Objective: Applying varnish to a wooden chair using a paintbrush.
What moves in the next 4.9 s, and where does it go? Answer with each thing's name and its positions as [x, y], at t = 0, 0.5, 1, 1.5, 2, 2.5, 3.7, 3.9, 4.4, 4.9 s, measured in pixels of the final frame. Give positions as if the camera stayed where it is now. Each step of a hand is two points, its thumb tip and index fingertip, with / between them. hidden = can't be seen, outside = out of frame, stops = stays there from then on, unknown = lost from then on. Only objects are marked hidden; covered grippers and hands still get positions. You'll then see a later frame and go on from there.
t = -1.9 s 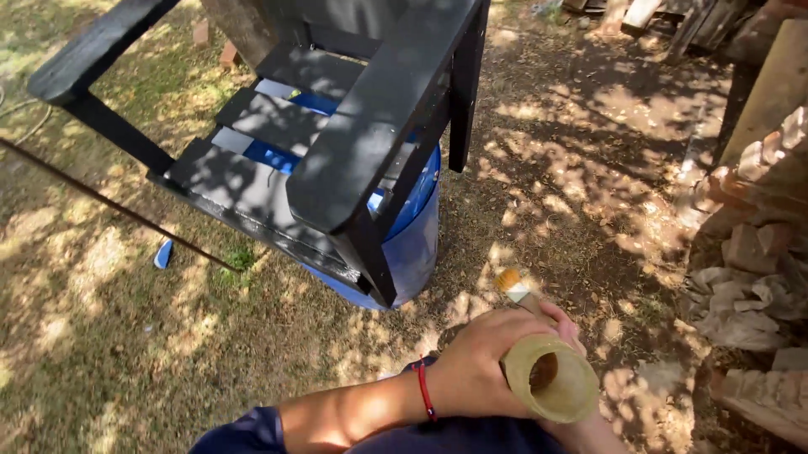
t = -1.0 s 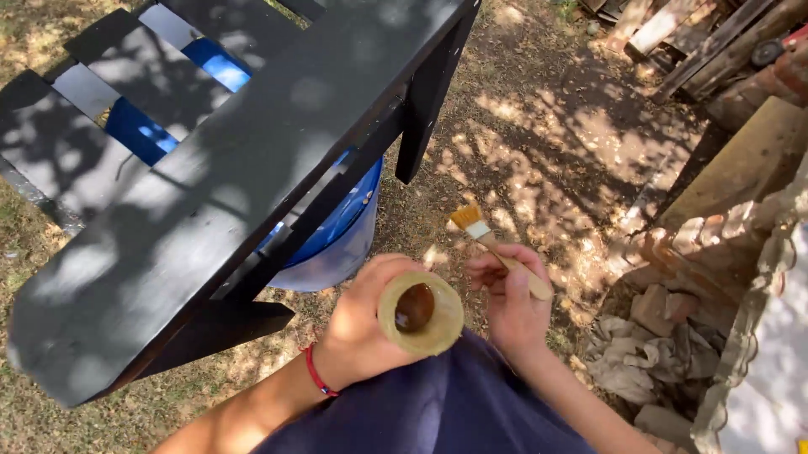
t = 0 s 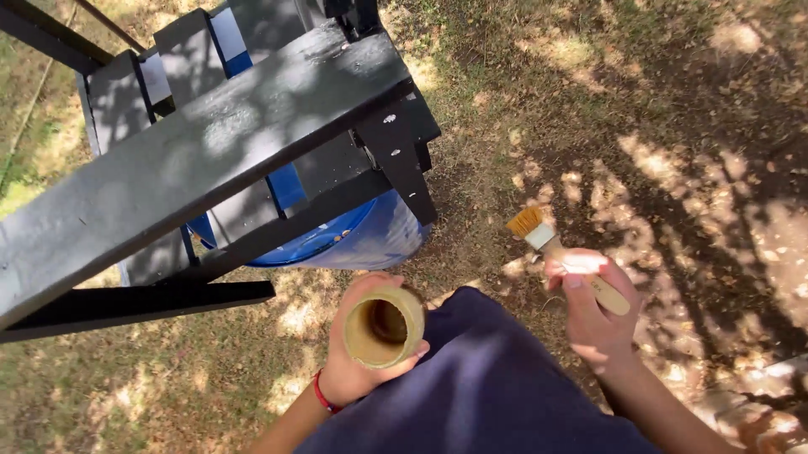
glass jar of varnish: [385, 324] [405, 260] [548, 175] [614, 134] [615, 105] [551, 22] outside outside outside outside
wooden-handled paintbrush: [562, 256] [570, 190] [646, 31] [634, 57] [693, 22] outside outside outside outside outside
left hand: [426, 349]/[396, 286] [449, 273]/[412, 218] [595, 170]/[527, 139] [662, 128]/[587, 104] [659, 104]/[597, 68] [589, 17]/outside outside outside outside outside
right hand: [570, 273]/[558, 260] [577, 204]/[570, 193] [657, 44]/[647, 34] [645, 67]/[633, 58] [719, 11]/[684, 26] outside outside outside outside outside

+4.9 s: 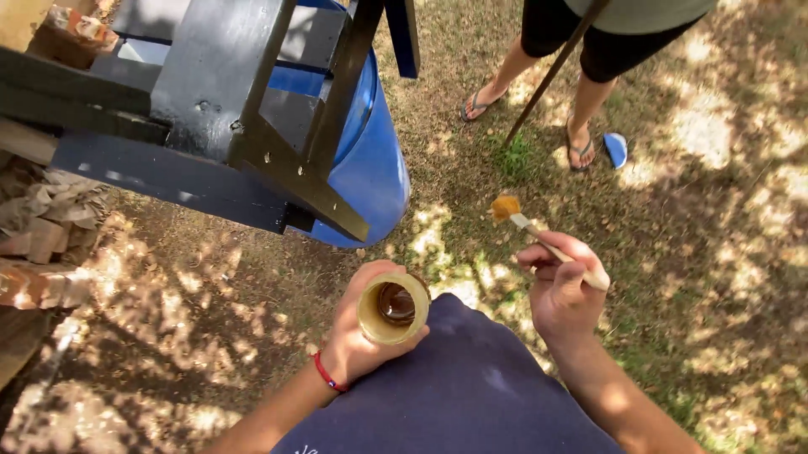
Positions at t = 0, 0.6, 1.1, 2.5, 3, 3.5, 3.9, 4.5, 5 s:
glass jar of varnish: [394, 306] [440, 313] [398, 321] [96, 278] [93, 286] [113, 281] [120, 280] [135, 263] [180, 243]
wooden-handled paintbrush: [545, 240] [599, 272] [536, 311] [61, 346] [65, 336] [80, 323] [109, 316] [148, 316] [224, 292]
left hand: [425, 329]/[399, 271] [471, 341]/[441, 278] [420, 347]/[397, 290] [104, 272]/[102, 237] [110, 273]/[90, 246] [130, 267]/[106, 240] [136, 265]/[111, 238] [150, 282]/[133, 225] [194, 258]/[169, 214]
right hand: [576, 265]/[540, 234] [660, 307]/[601, 267] [594, 370]/[543, 319] [48, 375]/[66, 350] [57, 351]/[64, 325] [75, 335]/[82, 313] [99, 332]/[117, 316] [151, 323]/[163, 311] [223, 315]/[220, 318]

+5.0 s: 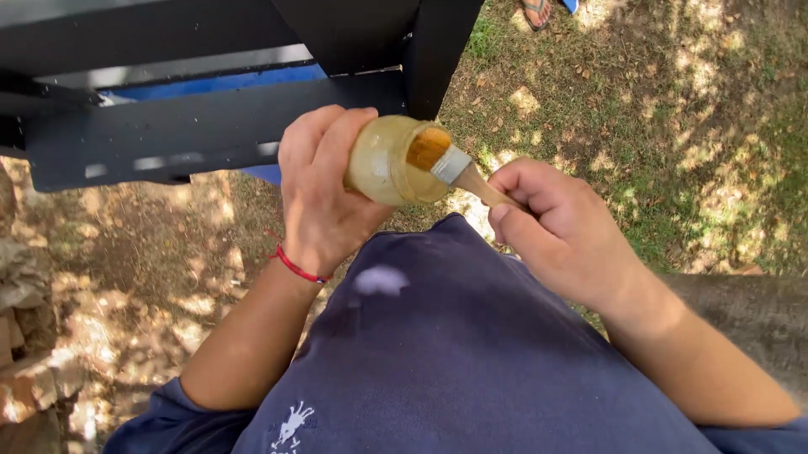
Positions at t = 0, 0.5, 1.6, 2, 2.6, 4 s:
glass jar of varnish: [393, 160] [386, 163] [287, 236] [286, 230] [275, 224] [278, 235]
wooden-handled paintbrush: [482, 189] [502, 151] [454, 92] [465, 64] [445, 99] [435, 162]
left hand: [410, 175]/[372, 123] [411, 194]/[364, 129] [306, 254]/[274, 207] [308, 251]/[273, 203] [297, 246]/[262, 195] [296, 262]/[266, 202]
right hand: [498, 212]/[494, 219] [510, 172]/[513, 188] [464, 108]/[440, 108] [474, 79]/[450, 79] [451, 115]/[430, 116] [435, 168]/[426, 170]

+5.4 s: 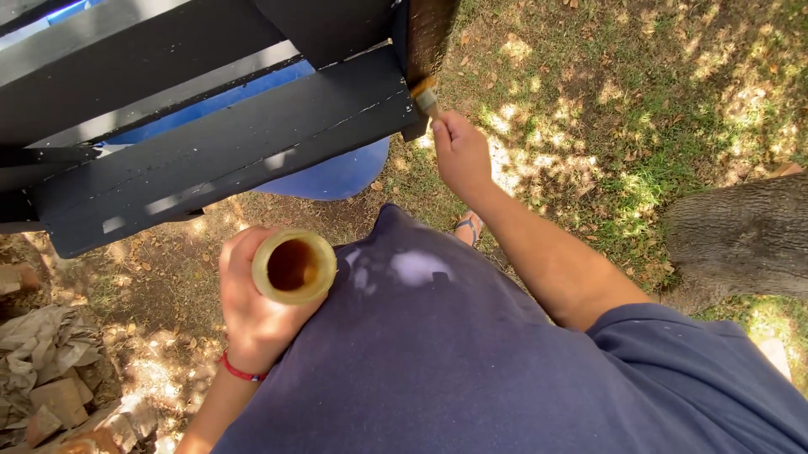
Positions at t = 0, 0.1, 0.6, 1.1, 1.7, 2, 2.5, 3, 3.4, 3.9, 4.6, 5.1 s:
glass jar of varnish: [294, 266] [289, 269] [298, 282] [302, 284] [307, 274] [298, 281] [305, 271] [293, 276] [294, 292] [297, 295] [296, 293] [283, 307]
wooden-handled paintbrush: [434, 113] [430, 123] [427, 131] [433, 113] [451, 90] [434, 129] [483, 27] [448, 102] [430, 136] [444, 158] [434, 143] [422, 157]
left hand: [329, 278]/[280, 237] [325, 280]/[272, 240] [341, 295]/[294, 251] [345, 293]/[297, 247] [350, 284]/[301, 237] [323, 283]/[290, 244] [346, 280]/[294, 235] [338, 285]/[288, 240] [337, 299]/[285, 257] [341, 306]/[289, 263] [339, 303]/[287, 259] [327, 309]/[274, 272]
right hand: [439, 120]/[431, 128] [432, 133]/[429, 142] [430, 133]/[436, 155] [440, 119]/[440, 132] [458, 107]/[448, 113] [440, 131]/[440, 154] [487, 47]/[467, 70] [452, 113]/[442, 129] [434, 144]/[433, 159] [445, 170]/[438, 177] [440, 147]/[437, 162] [424, 159]/[425, 174]

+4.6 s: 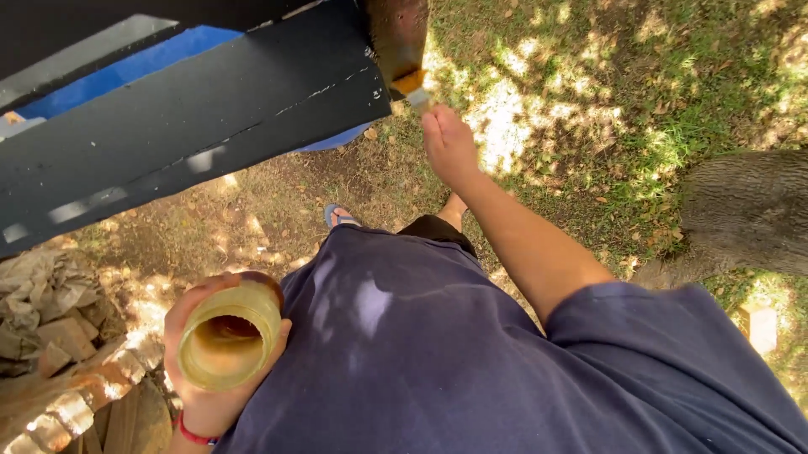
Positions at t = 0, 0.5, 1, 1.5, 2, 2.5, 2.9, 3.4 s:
glass jar of varnish: [232, 333] [218, 346] [218, 345] [211, 355] [213, 352] [225, 338] [228, 340] [218, 353]
wooden-handled paintbrush: [423, 110] [412, 119] [430, 115] [407, 110] [411, 111] [424, 88] [413, 76] [411, 119]
left hand: [288, 337]/[219, 291] [276, 341]/[206, 303] [277, 340]/[206, 299] [267, 347]/[194, 310] [272, 345]/[196, 310] [286, 338]/[216, 294] [289, 340]/[217, 296] [278, 347]/[207, 310]
right hand: [429, 116]/[426, 134] [414, 122]/[414, 140] [432, 120]/[424, 138] [406, 114]/[406, 130] [411, 115]/[405, 131] [434, 92]/[425, 119] [423, 92]/[426, 114] [414, 125]/[413, 136]

